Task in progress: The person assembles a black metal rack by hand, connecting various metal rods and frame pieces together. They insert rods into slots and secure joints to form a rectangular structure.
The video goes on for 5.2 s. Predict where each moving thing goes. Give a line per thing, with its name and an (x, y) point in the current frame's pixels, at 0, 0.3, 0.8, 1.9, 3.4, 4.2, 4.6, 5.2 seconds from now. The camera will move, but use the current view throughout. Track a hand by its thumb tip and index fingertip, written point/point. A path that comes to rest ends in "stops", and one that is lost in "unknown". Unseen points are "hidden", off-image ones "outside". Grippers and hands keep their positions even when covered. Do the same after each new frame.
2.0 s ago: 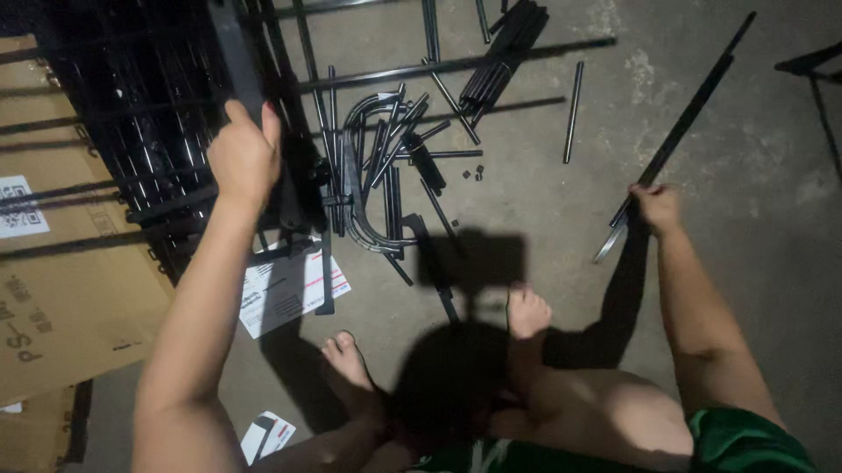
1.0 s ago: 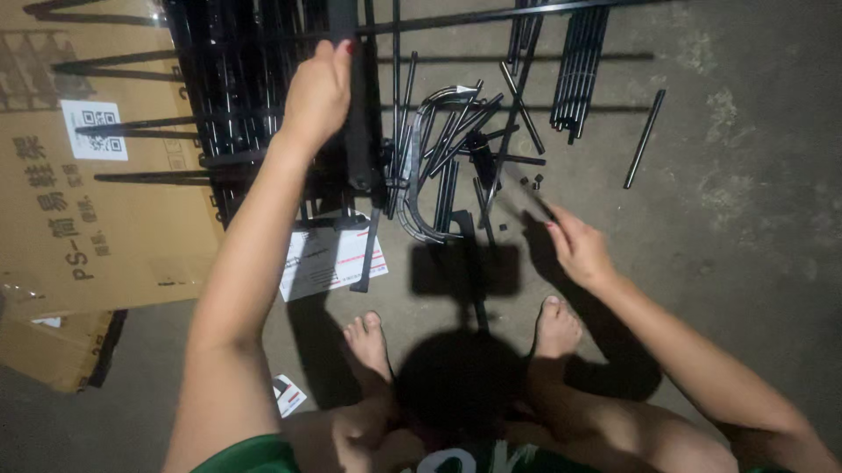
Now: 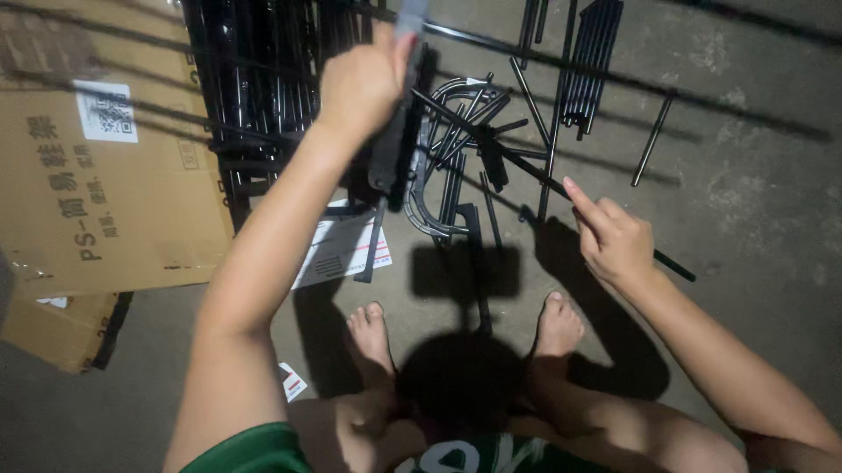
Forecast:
black rack frame with crossbar and rods: (399, 72) (393, 67) (404, 79) (355, 57) (253, 46) (221, 38) (217, 41) (228, 59)
long black metal rod: (553, 184) (547, 190) (579, 173) (589, 51) (428, 44) (411, 66) (400, 81) (403, 53)
long black metal rod: (558, 112) (558, 112) (558, 112) (531, 199) (424, 109) (413, 126) (403, 140) (425, 122)
black plastic side bracket: (478, 267) (478, 267) (478, 267) (478, 267) (478, 267) (529, 258) (570, 241) (681, 127)
left hand: (407, 39)/(386, 46) (395, 31)/(377, 44) (405, 53)/(386, 52) (347, 18)/(338, 41) outside/(226, 7) (239, 34)/(208, 16) (477, 22)/outside (495, 67)/(484, 58)
right hand: (578, 213)/(564, 182) (575, 219)/(562, 189) (605, 193)/(573, 161) (600, 242)/(586, 218) (533, 201)/(518, 179) (520, 237)/(525, 240) (599, 315)/(566, 240) (641, 161)/(659, 141)

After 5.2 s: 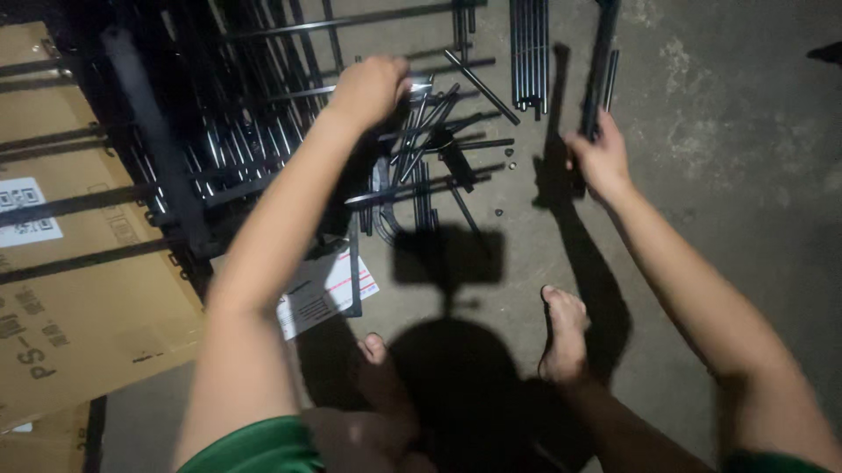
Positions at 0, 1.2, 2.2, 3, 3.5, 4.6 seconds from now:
black rack frame with crossbar and rods: (151, 138) (148, 149) (152, 205) (147, 211) (146, 222) (135, 181)
long black metal rod: (322, 89) (324, 129) (321, 150) (318, 154) (325, 153) (312, 138)
long black metal rod: (362, 147) (330, 183) (334, 206) (332, 210) (340, 215) (322, 196)
black plastic side bracket: (595, 92) (502, 114) (495, 104) (487, 120) (483, 116) (505, 108)
left hand: (409, 81)/(397, 76) (490, 116)/(472, 106) (486, 114)/(480, 92) (477, 119)/(462, 81) (471, 176)/(453, 180) (476, 166)/(460, 177)
right hand: (570, 132)/(581, 110) (506, 143)/(495, 141) (495, 143)/(482, 142) (494, 147)/(484, 155) (497, 140)/(485, 155) (521, 135)/(502, 148)

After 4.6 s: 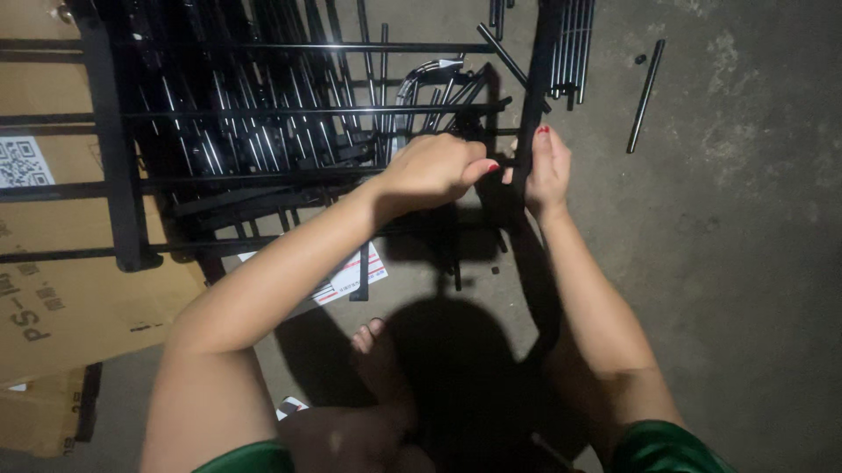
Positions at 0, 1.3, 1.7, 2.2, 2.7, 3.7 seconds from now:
black rack frame with crossbar and rods: (116, 145) (132, 157) (146, 171) (142, 180) (144, 189) (120, 154)
long black metal rod: (316, 112) (319, 124) (333, 132) (334, 143) (336, 146) (324, 138)
long black metal rod: (322, 175) (331, 184) (343, 194) (339, 198) (344, 202) (331, 199)
black plastic side bracket: (533, 105) (513, 111) (510, 122) (510, 121) (512, 121) (519, 130)
left hand: (491, 165)/(472, 173) (497, 112)/(485, 97) (499, 120)/(499, 106) (498, 135)/(499, 120) (499, 126)/(492, 125) (487, 141)/(470, 144)
right hand: (544, 133)/(521, 143) (519, 138)/(501, 150) (511, 123)/(502, 113) (519, 117)/(501, 107) (520, 118)/(502, 110) (536, 117)/(508, 122)

